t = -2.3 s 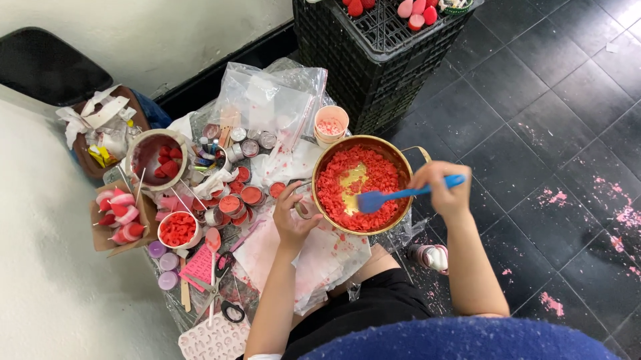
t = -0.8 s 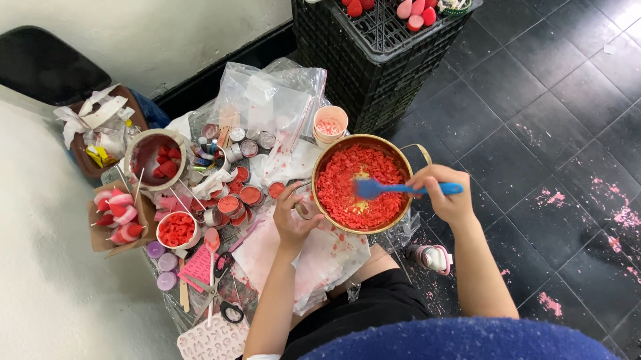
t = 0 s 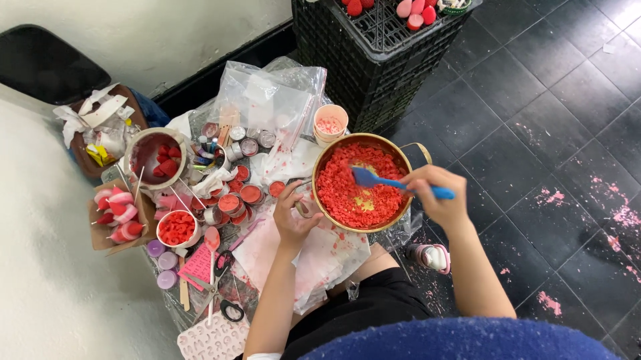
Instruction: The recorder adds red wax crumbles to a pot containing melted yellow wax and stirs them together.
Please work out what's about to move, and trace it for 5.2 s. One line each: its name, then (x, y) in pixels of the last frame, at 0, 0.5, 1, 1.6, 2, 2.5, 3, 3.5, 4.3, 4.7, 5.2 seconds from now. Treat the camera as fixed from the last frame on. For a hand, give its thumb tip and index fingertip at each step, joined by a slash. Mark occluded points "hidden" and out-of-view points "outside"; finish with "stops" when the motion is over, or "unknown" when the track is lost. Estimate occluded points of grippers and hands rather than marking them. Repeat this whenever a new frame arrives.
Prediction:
blue silicone spatula: (401, 185) (414, 170) (381, 176) (382, 190) (435, 184) (440, 178) (428, 170) (428, 196) (379, 193) (398, 182) (386, 184)
right hand: (415, 177)/(410, 185) (427, 162)/(421, 166) (411, 179)/(392, 176) (412, 178)/(398, 196) (487, 171)/(452, 190) (477, 165)/(448, 180) (457, 155)/(436, 173) (472, 185)/(443, 195) (416, 181)/(398, 194) (430, 173)/(409, 185) (416, 170)/(402, 183)

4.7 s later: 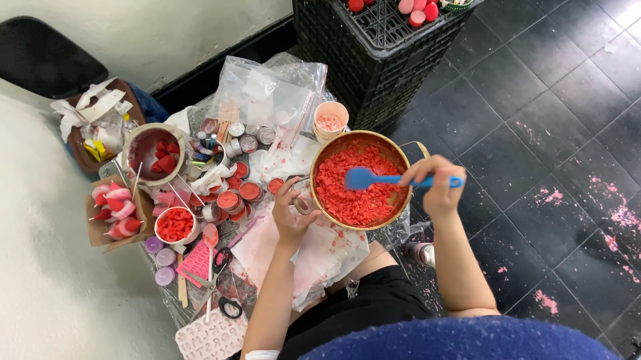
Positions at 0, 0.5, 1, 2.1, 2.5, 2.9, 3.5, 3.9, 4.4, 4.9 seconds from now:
blue silicone spatula: (402, 180) (390, 181) (433, 188) (451, 187) (437, 184) (444, 181) (422, 166) (422, 160) (415, 153) (392, 156)
left hand: (323, 211)/(297, 189) (324, 212)/(298, 189) (325, 213)/(299, 190) (323, 210)/(298, 189) (323, 211)/(297, 189) (322, 210)/(299, 190) (313, 205)/(298, 189) (308, 204)/(297, 189) stops
right hand: (434, 171)/(413, 183) (421, 168)/(405, 181) (488, 173)/(451, 184) (499, 183)/(462, 189) (460, 166)/(438, 181) (466, 168)/(446, 182) (427, 162)/(427, 162) (431, 164)/(434, 156) (425, 157)/(425, 149) (402, 158)/(397, 156)

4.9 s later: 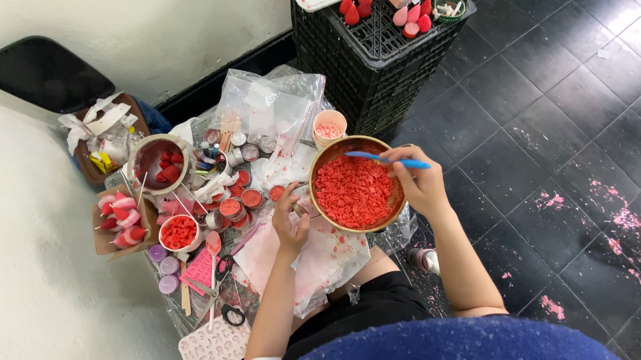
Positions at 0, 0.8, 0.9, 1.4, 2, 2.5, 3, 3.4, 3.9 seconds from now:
blue silicone spatula: (387, 159) (365, 175) (367, 181) (370, 196) (405, 182) (412, 172) (391, 166) (432, 162) (434, 172)
right hand: (396, 161)/(392, 159) (385, 169)/(374, 175) (384, 173)/(375, 179) (390, 186)/(381, 192) (425, 161)/(419, 167) (434, 154)/(428, 158) (410, 145)/(405, 150) (461, 141)/(453, 148) (461, 155)/(452, 161)

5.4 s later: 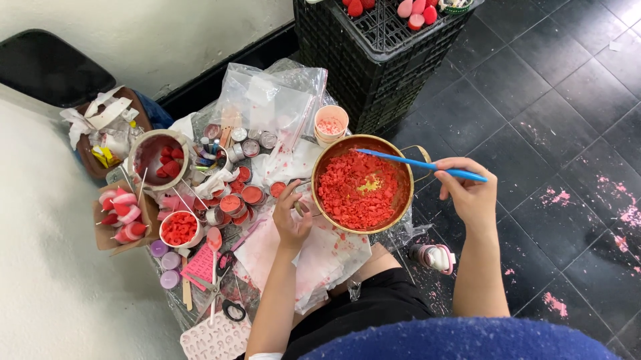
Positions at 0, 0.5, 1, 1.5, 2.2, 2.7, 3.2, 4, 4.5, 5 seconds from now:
blue silicone spatula: (419, 164) (404, 160) (396, 172) (420, 166) (407, 170) (412, 171) (435, 162) (399, 205) (412, 186) (401, 174)
left hand: (309, 208)/(298, 193) (313, 209)/(303, 193) (321, 215)/(303, 194) (309, 209)/(297, 192) (322, 216)/(292, 191) (324, 217)/(294, 196) (326, 219)/(297, 199) (322, 220)/(293, 199) (323, 217)/(293, 197) (316, 216)/(290, 193)
right hand: (438, 171)/(440, 164) (416, 150)/(414, 152) (411, 161)/(407, 164) (441, 175)/(442, 166) (421, 183)/(420, 173) (433, 175)/(429, 175) (453, 137)/(442, 150) (413, 187)/(414, 201) (441, 169)/(431, 179) (434, 170)/(424, 176)

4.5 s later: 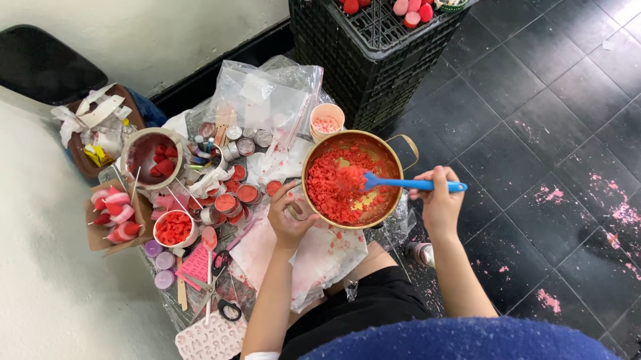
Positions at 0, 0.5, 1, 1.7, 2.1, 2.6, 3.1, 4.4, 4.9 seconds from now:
blue silicone spatula: (411, 184) (400, 172) (392, 176) (383, 169) (381, 165) (380, 181) (380, 186) (427, 183) (424, 185)
right hand: (440, 167)/(430, 178) (433, 168)/(423, 174) (423, 168)/(412, 180) (412, 156)/(402, 168) (409, 155)/(398, 164) (403, 168)/(396, 181) (409, 174)/(400, 185) (462, 169)/(448, 183) (454, 171)/(441, 187)

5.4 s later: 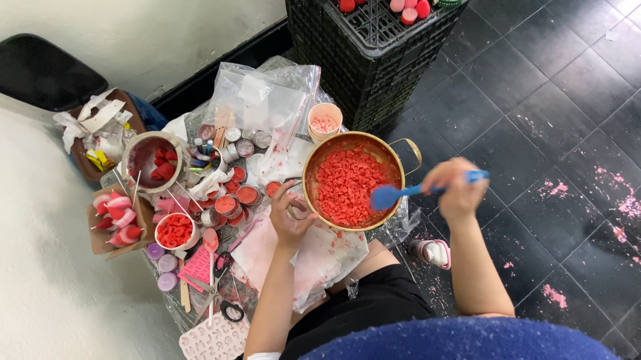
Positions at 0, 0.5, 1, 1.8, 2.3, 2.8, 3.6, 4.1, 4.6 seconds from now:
blue silicone spatula: (428, 188) (411, 185) (424, 177) (424, 182) (425, 181) (433, 181) (412, 167) (409, 165) (417, 172)
left hand: (319, 213)/(294, 192) (319, 213)/(293, 192) (320, 213)/(294, 191) (320, 213)/(294, 191) (320, 213)/(294, 192) (320, 212)/(294, 191) (319, 213)/(294, 194) (326, 217)/(297, 203) (327, 218)/(299, 204)
right hand: (459, 170)/(444, 186) (441, 163)/(429, 180) (472, 164)/(449, 176) (468, 169)/(446, 179) (468, 168)/(446, 178) (478, 168)/(456, 176) (413, 169)/(414, 169) (419, 147)/(413, 163) (424, 162)/(419, 169)

